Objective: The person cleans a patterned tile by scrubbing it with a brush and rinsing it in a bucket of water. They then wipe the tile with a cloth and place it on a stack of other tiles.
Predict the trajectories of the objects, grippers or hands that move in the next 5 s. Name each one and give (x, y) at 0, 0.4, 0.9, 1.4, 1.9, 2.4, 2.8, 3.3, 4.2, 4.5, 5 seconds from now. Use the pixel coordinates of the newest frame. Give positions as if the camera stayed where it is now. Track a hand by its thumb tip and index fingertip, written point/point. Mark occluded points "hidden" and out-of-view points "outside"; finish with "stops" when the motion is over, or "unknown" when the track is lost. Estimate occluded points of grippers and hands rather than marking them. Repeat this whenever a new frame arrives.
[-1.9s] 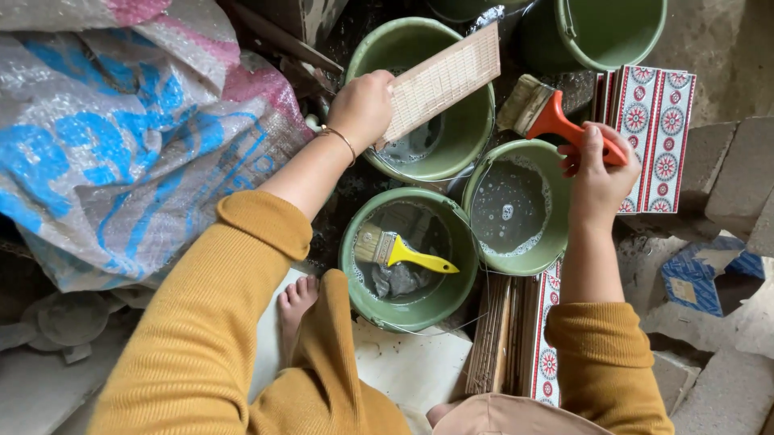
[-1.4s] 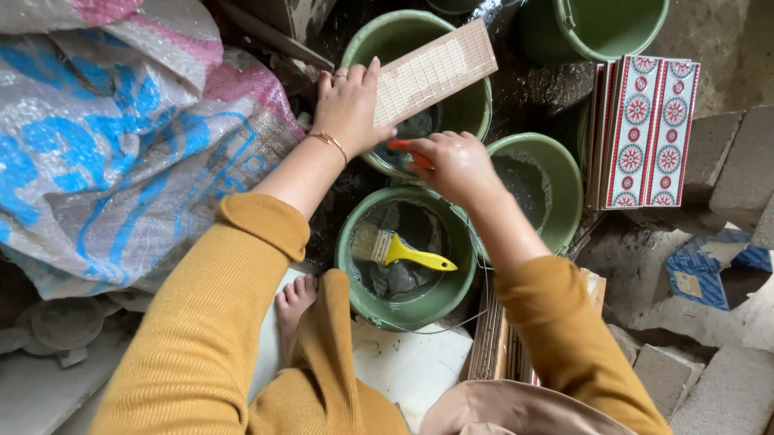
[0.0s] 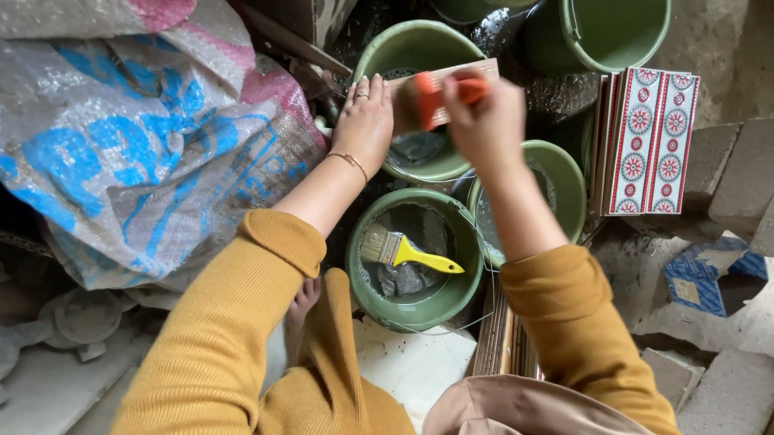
orange-handled paintbrush: (433, 97) (518, 75) (530, 72) (457, 81) (437, 92) (486, 118) (451, 136) (417, 135) (451, 158) (451, 167) (419, 147)
right hand: (446, 82)/(444, 90) (534, 54)/(531, 63) (541, 71)/(539, 71) (465, 114)/(470, 98) (445, 130)/(444, 111) (484, 153)/(488, 137) (461, 156)/(461, 142) (424, 159)/(424, 148) (462, 166)/(464, 159) (469, 184)/(468, 174) (425, 157)/(426, 149)

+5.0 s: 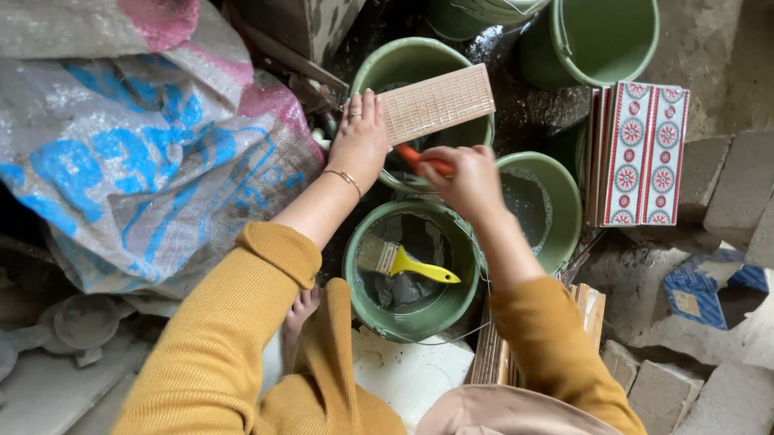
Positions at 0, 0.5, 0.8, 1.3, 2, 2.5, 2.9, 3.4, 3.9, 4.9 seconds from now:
orange-handled paintbrush: (414, 158) (475, 105) (430, 124) (427, 134) (540, 73) (483, 83) (468, 104) (467, 132) (500, 129) (554, 186)
left hand: (387, 151)/(376, 102) (387, 151)/(377, 101) (386, 151)/(377, 102) (386, 143)/(377, 101) (388, 146)/(378, 97) (388, 152)/(378, 101) (386, 152)/(377, 102) (385, 151)/(375, 101) (432, 117)/(424, 74) (426, 125)/(406, 125)
right hand: (419, 168)/(421, 161) (488, 108)/(486, 100) (443, 126)/(445, 116) (436, 149)/(436, 142) (561, 80)/(556, 81) (489, 97)/(492, 91) (481, 125)/(481, 116) (476, 152)/(478, 144) (511, 159)/(513, 148) (589, 223)/(586, 209)

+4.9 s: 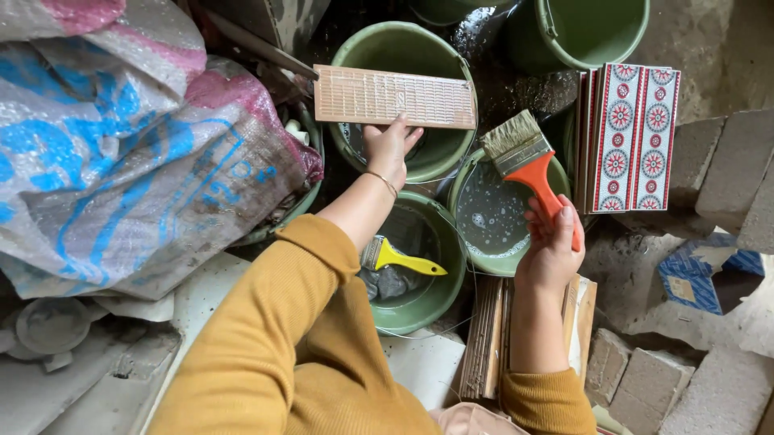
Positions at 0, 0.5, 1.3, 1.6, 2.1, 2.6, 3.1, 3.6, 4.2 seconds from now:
patterned rectangular tile with tan back: (394, 99) (391, 95) (377, 93) (389, 93) (389, 108) (374, 111) (367, 110) (365, 114) (367, 99)
orange-handled paintbrush: (533, 173) (434, 181) (446, 149) (465, 122) (478, 119) (492, 119) (472, 107) (451, 111) (400, 141)
left hand: (403, 113)/(384, 114) (369, 103)/(369, 112) (382, 93)/(372, 97) (376, 96)/(370, 99) (372, 118)/(360, 107) (346, 123)/(336, 112) (339, 122)/(326, 110) (342, 127)/(329, 116) (348, 113)/(331, 99)
right hand: (568, 210)/(566, 196) (453, 212)/(450, 197) (465, 164)/(464, 151) (510, 137)/(504, 129) (514, 121)/(509, 120) (514, 122)/(513, 119) (494, 116)/(487, 112) (460, 139)/(462, 130) (402, 156)/(404, 145)

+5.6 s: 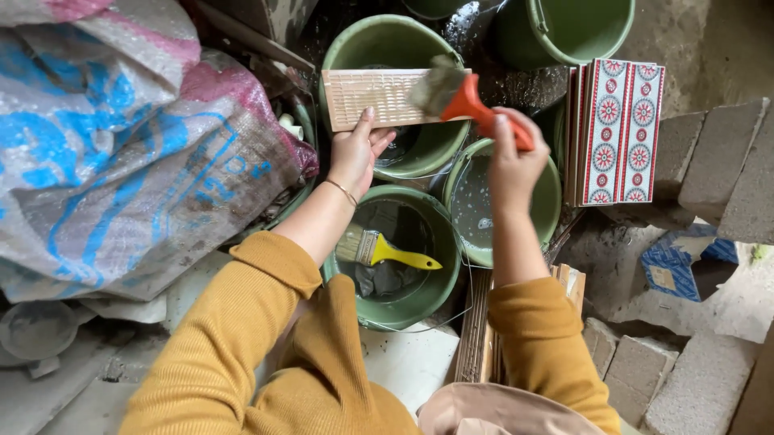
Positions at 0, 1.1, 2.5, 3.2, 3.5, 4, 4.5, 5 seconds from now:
patterned rectangular tile with tan back: (397, 98) (399, 98) (393, 96) (394, 106) (389, 106) (392, 110) (394, 113) (379, 128)
orange-handled paintbrush: (469, 104) (497, 98) (485, 127) (423, 135) (421, 123) (521, 117) (497, 134) (461, 134)
left hand: (370, 102)/(373, 110) (371, 103)/(373, 109) (365, 104)/(361, 104) (385, 120)/(397, 103) (391, 111)/(402, 90) (379, 121)/(378, 101) (385, 127)/(392, 107) (377, 141)/(390, 125)
right hand: (498, 119)/(499, 109) (504, 121)/(508, 111) (490, 159)/(496, 145) (437, 136)/(441, 130) (425, 143)/(427, 131) (592, 150)/(575, 136) (554, 166)/(543, 156) (513, 168)/(508, 160)

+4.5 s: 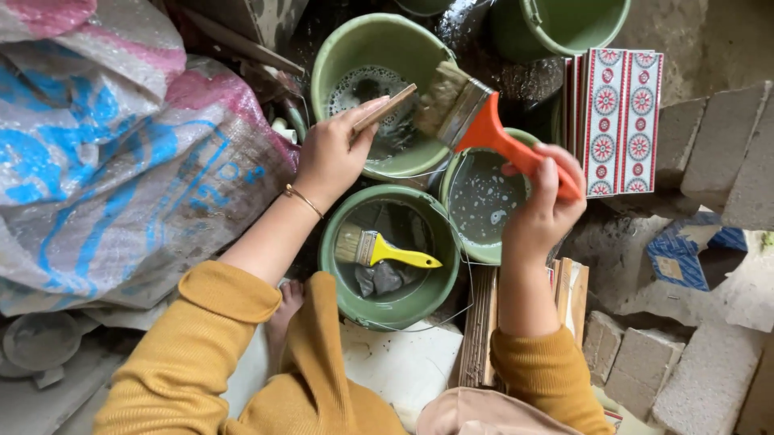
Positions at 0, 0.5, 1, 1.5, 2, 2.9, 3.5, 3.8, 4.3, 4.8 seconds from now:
patterned rectangular tile with tan back: (385, 111) (372, 127) (364, 135) (381, 111) (354, 114) (364, 121) (372, 120) (371, 123) (379, 121) (369, 113)
orange-handled paintbrush: (490, 128) (457, 129) (429, 142) (433, 106) (394, 139) (408, 130) (465, 136) (451, 137) (451, 143) (457, 137)
left hand: (376, 126)/(383, 105) (370, 139)/(383, 123) (373, 148)/(377, 140) (408, 155)/(390, 83) (345, 149)/(391, 90) (338, 127)/(402, 118) (368, 121)/(382, 113) (363, 126)/(369, 120) (366, 116)/(365, 112) (350, 103)/(346, 97)
right hand: (548, 159)/(538, 149) (506, 163)/(501, 155) (469, 170)/(467, 167) (461, 133)/(459, 124) (398, 158)/(396, 143) (434, 140)/(429, 136) (529, 160)/(512, 152) (504, 150)/(491, 147) (492, 145)/(486, 143) (498, 153)/(491, 146)

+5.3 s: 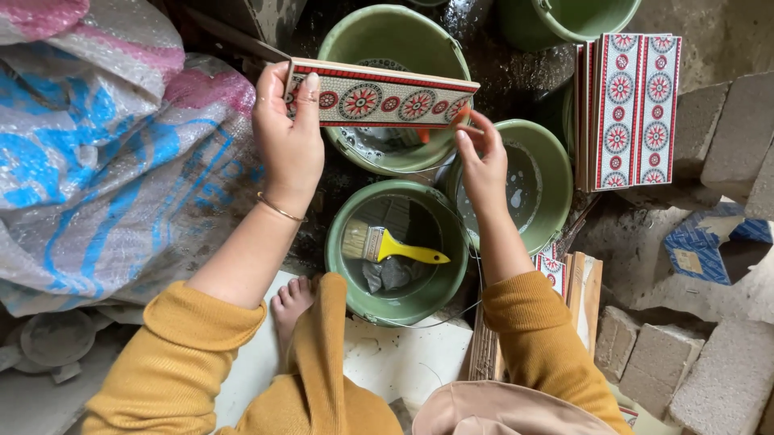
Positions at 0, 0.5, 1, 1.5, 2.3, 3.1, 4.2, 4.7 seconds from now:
patterned rectangular tile with tan back: (380, 99) (379, 97) (397, 148) (438, 273) (389, 242) (362, 232) (401, 240) (423, 244)
yellow-handled paintbrush: (392, 247) (392, 247) (396, 259) (422, 265) stops
dark grey cloth: (387, 274) (387, 274) (387, 274) (387, 274) (377, 274) (428, 245) (426, 231) (397, 235)
left hand: (307, 76)/(307, 74) (307, 80)/(305, 74) (360, 124)/(352, 110) (441, 239)/(436, 226) (351, 219)/(349, 202) (296, 215)/(298, 211) (342, 249)/(332, 244) (391, 271)/(386, 237)
right hand: (460, 135)/(469, 114) (466, 146)/(472, 126) (410, 268)/(409, 250) (434, 281)/(433, 264) (400, 302)/(397, 281) (463, 286)/(469, 260) (453, 254)/(459, 228) (426, 261)/(432, 224)

